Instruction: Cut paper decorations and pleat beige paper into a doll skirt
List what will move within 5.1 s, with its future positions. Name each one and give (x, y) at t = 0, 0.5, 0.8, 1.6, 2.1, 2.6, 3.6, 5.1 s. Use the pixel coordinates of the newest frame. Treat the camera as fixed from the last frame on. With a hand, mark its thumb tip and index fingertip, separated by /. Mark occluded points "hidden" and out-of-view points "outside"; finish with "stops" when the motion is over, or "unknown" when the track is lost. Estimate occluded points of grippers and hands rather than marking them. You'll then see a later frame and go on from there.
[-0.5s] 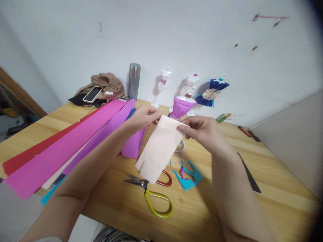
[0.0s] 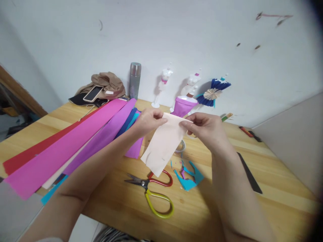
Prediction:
beige crepe paper piece: (163, 144) (163, 142) (163, 142) (159, 139) (143, 120) (140, 118) (131, 111) (148, 122)
mini mannequin with purple paper top: (183, 109) (183, 109) (183, 109) (158, 92) (140, 79) (136, 76) (124, 66) (150, 80)
white tape roll: (180, 146) (180, 146) (180, 146) (180, 146) (180, 146) (156, 149) hidden hidden
right hand: (180, 121)/(184, 126) (179, 120)/(180, 116) (179, 120)/(179, 119) (176, 118)/(176, 115) (167, 125)/(163, 128) (160, 155)/(152, 151) unknown

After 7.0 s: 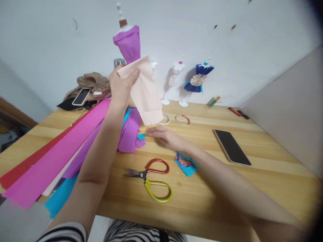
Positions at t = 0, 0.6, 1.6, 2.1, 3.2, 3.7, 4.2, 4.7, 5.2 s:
beige crepe paper piece: (145, 91) (145, 95) (154, 100) (159, 107) (161, 118) (156, 114) (162, 121) stops
mini mannequin with purple paper top: (130, 48) (132, 54) (151, 62) (166, 75) (172, 91) (162, 83) (175, 96) (173, 97) (176, 87)
left hand: (142, 68)/(133, 71) (141, 74)/(134, 75) (153, 81)/(147, 82) (163, 91)/(156, 92) (171, 104)/(164, 101) (161, 100)/(156, 96) (170, 110)/(167, 105) (164, 113)/(167, 103) (155, 109)/(154, 104)
right hand: (157, 137)/(145, 137) (158, 137)/(153, 140) (181, 149)/(174, 152) (175, 145)/(173, 150) (170, 103)/(168, 99) (164, 120)/(164, 119) (168, 115)/(167, 117) (172, 121)/(172, 116) (177, 117)/(175, 117)

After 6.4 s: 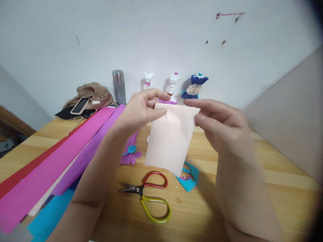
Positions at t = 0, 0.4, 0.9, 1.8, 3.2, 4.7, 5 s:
beige crepe paper piece: (171, 138) (171, 141) (171, 136) (188, 130) (174, 138) (174, 133) (173, 127)
left hand: (166, 113)/(169, 102) (169, 113)/(174, 104) (168, 111)/(173, 105) (174, 111)/(178, 110) (174, 105)/(165, 118) (179, 112)/(173, 115) (176, 110)/(174, 113)
right hand: (190, 116)/(186, 104) (188, 127)/(184, 114) (189, 122)/(185, 111) (192, 107)/(192, 107) (185, 113)/(184, 111) (183, 107)/(186, 110) (178, 110)/(180, 108)

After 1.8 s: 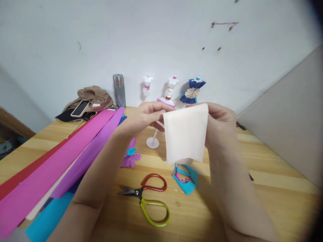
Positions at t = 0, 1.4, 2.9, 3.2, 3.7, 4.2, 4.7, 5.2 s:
beige crepe paper piece: (186, 133) (172, 141) (172, 135) (171, 130) (166, 136) (171, 132) (159, 132) (161, 127)
left hand: (172, 115)/(176, 113) (172, 109)/(164, 121) (176, 116)/(172, 118) (174, 114)/(172, 116) (173, 104)/(174, 117) (167, 97)/(172, 115) (168, 120)/(168, 121) (166, 119)/(166, 120)
right hand: (189, 110)/(189, 111) (183, 116)/(182, 115) (180, 111)/(184, 114) (176, 113)/(178, 111) (176, 112)/(181, 121) (183, 111)/(186, 119) (166, 129)/(170, 131) (166, 125)/(171, 129)

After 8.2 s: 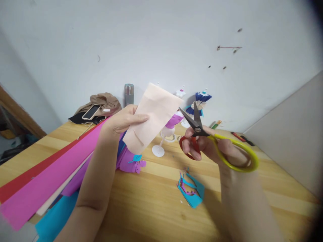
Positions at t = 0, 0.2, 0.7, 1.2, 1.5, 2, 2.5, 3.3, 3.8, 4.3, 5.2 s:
beige crepe paper piece: (151, 118) (152, 118) (153, 118) (152, 117) (153, 118) (153, 123) (153, 125) (151, 123) (149, 126) (155, 133) (156, 134)
scissors with red and yellow handles: (203, 134) (202, 135) (201, 135) (200, 137) (199, 136) (203, 136) (200, 136) (198, 133) (196, 137) (201, 138) (198, 139)
left hand: (152, 118)/(152, 120) (152, 119)/(152, 120) (152, 119)/(152, 120) (152, 117)/(151, 119) (152, 118)/(152, 119) (155, 127)/(149, 127) (153, 128)/(149, 130) (150, 128)/(147, 128) (149, 130)/(146, 129) (152, 137)/(150, 136) (154, 137)/(149, 137)
right hand: (219, 141)/(185, 136) (224, 141)/(186, 137) (220, 142)/(186, 139) (217, 142)/(186, 140) (211, 140)/(185, 140) (224, 141)/(187, 140) (220, 138)/(190, 145) (217, 131)/(185, 144) (209, 138)/(186, 144) (221, 141)/(186, 146) (214, 136)/(184, 146)

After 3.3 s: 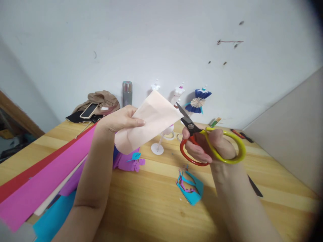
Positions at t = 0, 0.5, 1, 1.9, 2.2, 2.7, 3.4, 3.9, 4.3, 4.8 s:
beige crepe paper piece: (148, 122) (147, 124) (153, 131) (154, 133) (155, 134) (154, 133) (157, 137) (149, 135) (112, 119) (108, 133)
scissors with red and yellow handles: (196, 132) (194, 135) (197, 137) (195, 138) (196, 135) (194, 133) (195, 134) (199, 133) (188, 170) (159, 196)
left hand: (147, 126)/(145, 126) (147, 129)/(144, 128) (150, 136)/(148, 134) (152, 136)/(147, 136) (153, 138)/(147, 137) (152, 137)/(146, 136) (153, 140)/(152, 140) (146, 135)/(143, 135) (108, 118)/(106, 119) (109, 128)/(108, 126)
right hand: (217, 129)/(183, 142) (208, 136)/(184, 143) (221, 139)/(185, 145) (213, 134)/(182, 145) (212, 131)/(174, 142) (196, 132)/(185, 142) (213, 131)/(195, 153) (208, 133)/(187, 142) (190, 190)/(182, 180) (159, 229)/(162, 202)

